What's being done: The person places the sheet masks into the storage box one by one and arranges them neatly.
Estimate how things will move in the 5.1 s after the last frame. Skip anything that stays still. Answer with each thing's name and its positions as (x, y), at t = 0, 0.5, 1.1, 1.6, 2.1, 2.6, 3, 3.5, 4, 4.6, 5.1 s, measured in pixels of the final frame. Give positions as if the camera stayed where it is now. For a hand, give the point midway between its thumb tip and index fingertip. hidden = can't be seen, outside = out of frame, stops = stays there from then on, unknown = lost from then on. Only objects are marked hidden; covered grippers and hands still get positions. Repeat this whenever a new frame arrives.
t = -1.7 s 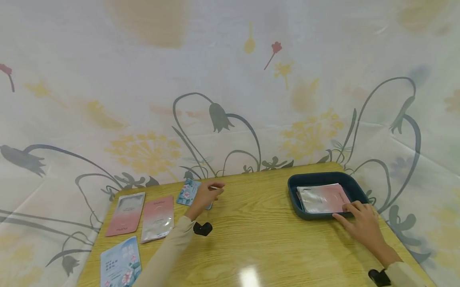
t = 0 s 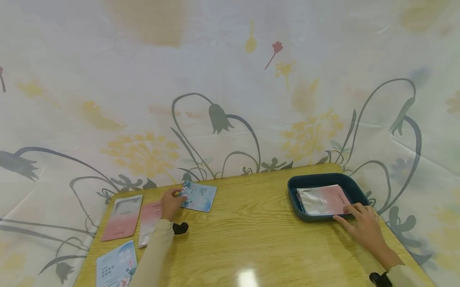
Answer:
blue floral sheet mask packet: (197, 197) (196, 196) (197, 198) (198, 203) (199, 202) (208, 199) (216, 202) (233, 206) (255, 204) (277, 193) (291, 190)
left hand: (187, 193) (189, 196) (189, 200) (190, 201) (192, 199) (198, 199) (205, 199) (220, 202) (240, 199) (262, 189) (278, 186)

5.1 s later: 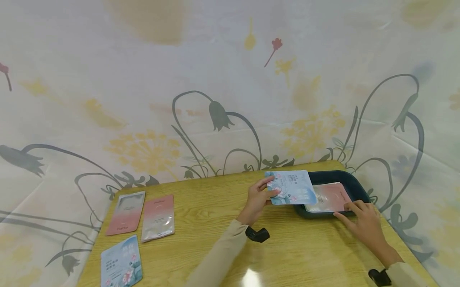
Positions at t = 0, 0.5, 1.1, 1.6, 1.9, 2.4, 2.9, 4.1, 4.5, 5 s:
blue floral sheet mask packet: (290, 187) (304, 186) (321, 191) (324, 194) stops
left hand: (278, 183) (292, 181) (311, 185) (315, 191) (312, 194) (313, 201) (314, 203) (247, 218) (221, 219) (191, 222)

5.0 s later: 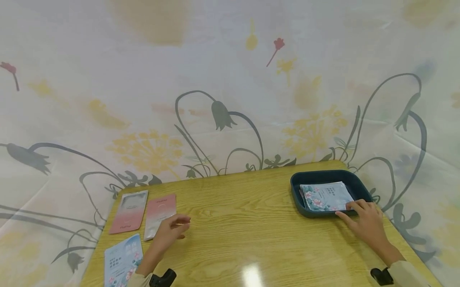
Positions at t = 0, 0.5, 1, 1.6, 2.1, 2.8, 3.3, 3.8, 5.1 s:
pink and silver sheet mask packet: (160, 214) (160, 214) (160, 214) (160, 214) (159, 213) (160, 210) (160, 210) (167, 208) (208, 199)
left hand: (193, 220) (173, 230) (157, 236) (152, 236) (151, 229) (153, 224) (155, 219) (159, 216) (194, 203)

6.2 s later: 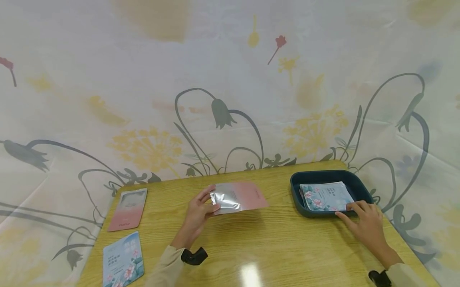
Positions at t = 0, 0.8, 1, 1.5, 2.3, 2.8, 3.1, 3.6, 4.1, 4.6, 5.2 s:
pink and silver sheet mask packet: (238, 197) (256, 191) (263, 188) (287, 184) (306, 185) (319, 184) (322, 188) (327, 193) stops
left hand: (220, 195) (244, 185) (252, 181) (274, 177) (297, 176) (310, 174) (313, 178) (316, 190) (312, 194) (313, 204) (306, 200)

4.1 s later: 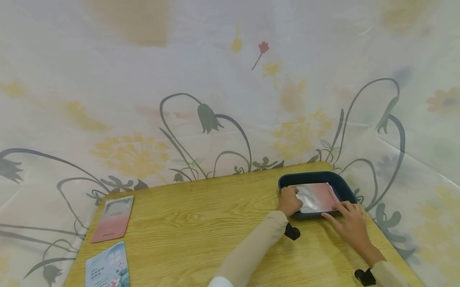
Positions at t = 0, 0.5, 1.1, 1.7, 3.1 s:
left hand: (299, 196) (301, 206) (293, 203) (263, 208) (182, 219)

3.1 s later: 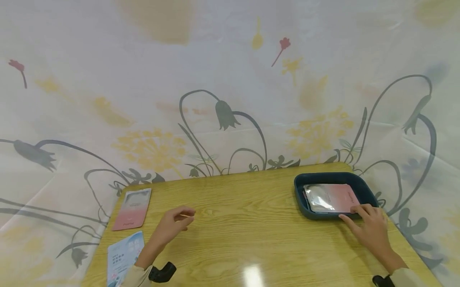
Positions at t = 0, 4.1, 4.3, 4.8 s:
blue floral sheet mask packet: (125, 258) (133, 243) (140, 236) (155, 227)
left hand: (198, 213) (126, 254) (131, 245) (145, 232)

